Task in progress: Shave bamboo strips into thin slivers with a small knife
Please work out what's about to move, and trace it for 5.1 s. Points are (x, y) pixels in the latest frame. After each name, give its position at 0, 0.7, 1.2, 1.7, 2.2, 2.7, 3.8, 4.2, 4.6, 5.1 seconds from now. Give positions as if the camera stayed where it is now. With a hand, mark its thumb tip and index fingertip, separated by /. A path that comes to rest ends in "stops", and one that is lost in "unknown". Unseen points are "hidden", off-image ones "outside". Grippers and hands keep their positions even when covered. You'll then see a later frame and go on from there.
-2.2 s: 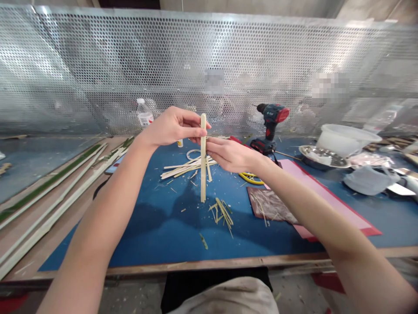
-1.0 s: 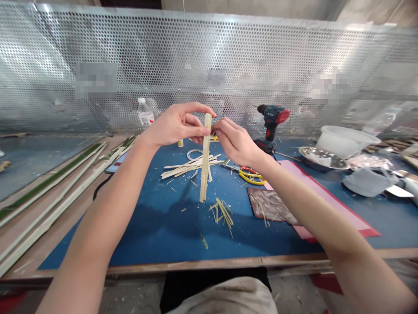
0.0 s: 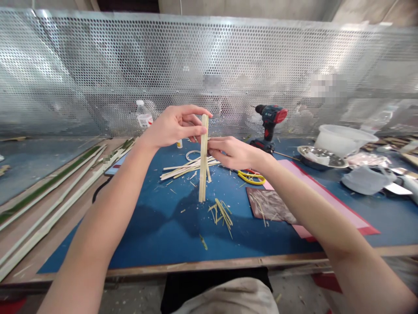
yellow utility knife: hidden hidden (212, 164) (210, 168) (211, 168) (212, 173) stops
left hand: (207, 133)/(212, 119) (209, 132)/(212, 117) (208, 126)/(210, 115) (205, 117)/(208, 117) (205, 127)/(207, 118) (205, 130)/(207, 122) (205, 129)/(208, 121) (206, 129)/(208, 121) (206, 130)/(207, 122) (206, 126)/(209, 120)
right hand: (213, 152)/(205, 157) (201, 168)/(209, 165) (200, 170)/(205, 167) (200, 171)/(206, 168) (199, 173)/(205, 171) (199, 180)/(211, 177) (202, 182)/(208, 177) stops

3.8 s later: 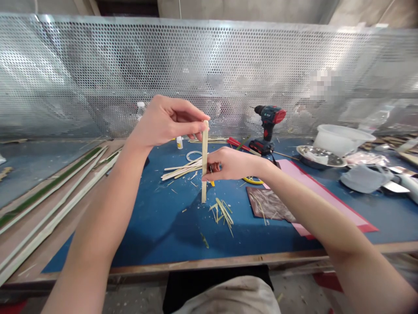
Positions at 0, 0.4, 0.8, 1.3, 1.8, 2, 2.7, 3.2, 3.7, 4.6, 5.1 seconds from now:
bundle of pale bamboo strips: (204, 161) (205, 162) (205, 162) (204, 162) (204, 162) (204, 162) (204, 162) (203, 161) (203, 162) (201, 158) (187, 151)
left hand: (206, 129)/(209, 122) (207, 129)/(209, 122) (207, 131)/(208, 123) (207, 127)/(210, 121) (208, 127)/(210, 119) (207, 126)/(209, 120) (207, 126)/(209, 120) (207, 125)/(207, 120) (206, 124)/(207, 115) (208, 181)/(206, 180) (198, 166)/(196, 166)
right hand: (203, 181)/(209, 177) (203, 180)/(207, 176) (203, 181)/(207, 177) (203, 180)/(207, 176) (203, 180)/(209, 175) (203, 180)/(208, 175) (203, 178)/(209, 176) (203, 177)/(210, 174) (202, 176)/(210, 173) (204, 172)/(213, 171) (205, 165)/(201, 158)

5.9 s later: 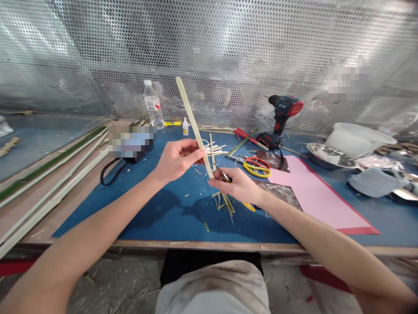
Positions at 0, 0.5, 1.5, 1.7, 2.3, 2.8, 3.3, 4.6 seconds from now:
bundle of pale bamboo strips: (196, 130) (197, 131) (192, 138) (191, 141) (192, 145) (193, 146) (195, 144) (203, 151)
yellow utility knife: (236, 191) (236, 191) (235, 193) (235, 193) (236, 194) (235, 197) (236, 196) (213, 156)
left hand: (207, 152)/(206, 151) (208, 154)/(206, 145) (197, 138)/(198, 138) (194, 136)/(193, 131) (192, 135)/(191, 132) (196, 139)/(194, 136) (200, 150)/(200, 146) (206, 163)/(205, 153)
right hand: (208, 184)/(219, 185) (207, 185)/(217, 186) (206, 188)/(217, 189) (206, 187)/(217, 189) (205, 192)/(217, 193) (206, 195)/(214, 195) (207, 193)/(216, 193) (215, 156)/(207, 156)

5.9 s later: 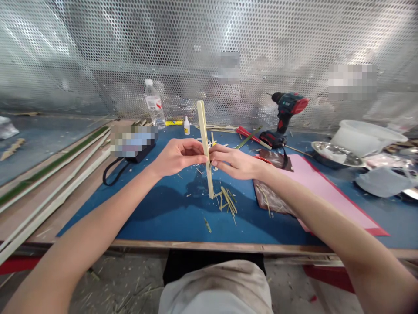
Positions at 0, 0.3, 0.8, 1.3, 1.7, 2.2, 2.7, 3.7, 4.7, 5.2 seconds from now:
yellow utility knife: (214, 152) (215, 160) (216, 146) (215, 142) (215, 141) (215, 143) (215, 143) (217, 146) (224, 171) (228, 171)
right hand: (215, 166)/(209, 168) (216, 180)/(209, 180) (219, 149)/(212, 149) (216, 143)/(209, 147) (218, 139)/(210, 141) (215, 161)/(210, 163) (218, 145)/(210, 145) (215, 152)/(208, 153) (222, 174)/(215, 169) (207, 139)/(213, 147)

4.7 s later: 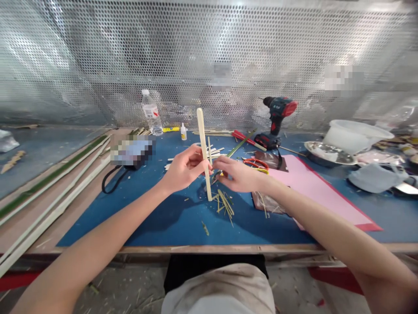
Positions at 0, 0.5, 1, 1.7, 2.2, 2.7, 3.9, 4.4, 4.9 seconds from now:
bundle of pale bamboo strips: (205, 156) (206, 156) (207, 155) (204, 152) (208, 156) (207, 159) (202, 167) (203, 170) (203, 171)
yellow utility knife: (219, 174) (220, 174) (220, 174) (220, 174) (220, 174) (217, 177) (228, 162) (229, 163) (237, 156)
left hand: (211, 164)/(208, 161) (211, 164)/(210, 159) (211, 165)/(211, 159) (209, 157)/(208, 165) (211, 159)/(213, 164) (210, 159)/(212, 167) (208, 157)/(206, 169) (209, 159)/(207, 171) (211, 160)/(207, 173)
right hand: (218, 177)/(211, 173) (201, 144)/(208, 152) (202, 144)/(208, 153) (200, 144)/(207, 151) (224, 130)/(227, 146) (223, 178)/(215, 173) (225, 167)/(220, 149) (226, 168)/(219, 150) (232, 161)/(228, 144)

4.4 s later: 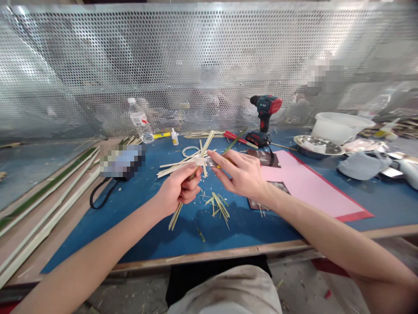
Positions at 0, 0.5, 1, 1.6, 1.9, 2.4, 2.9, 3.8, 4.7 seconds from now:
bundle of pale bamboo strips: (193, 176) (193, 177) (194, 178) (198, 171) (201, 175) (200, 174) (202, 174) (200, 182) (212, 174)
yellow utility knife: (218, 166) (225, 159) (229, 157) (241, 151) (240, 156) (241, 157) (243, 156) (244, 152) (256, 137)
left hand: (198, 164)/(197, 176) (199, 165)/(197, 178) (199, 166)/(197, 179) (203, 170)/(201, 182) (203, 175)/(203, 182) (204, 175)/(207, 174) (204, 175)/(209, 173) (207, 178)/(216, 177) (207, 180)/(214, 189)
right hand: (217, 171)/(208, 153) (222, 163)/(215, 147) (227, 157)/(220, 141) (226, 154)/(225, 148) (223, 157)/(223, 164) (225, 157)/(220, 161) (227, 153)/(220, 157) (230, 150)/(223, 155) (242, 135)/(239, 141)

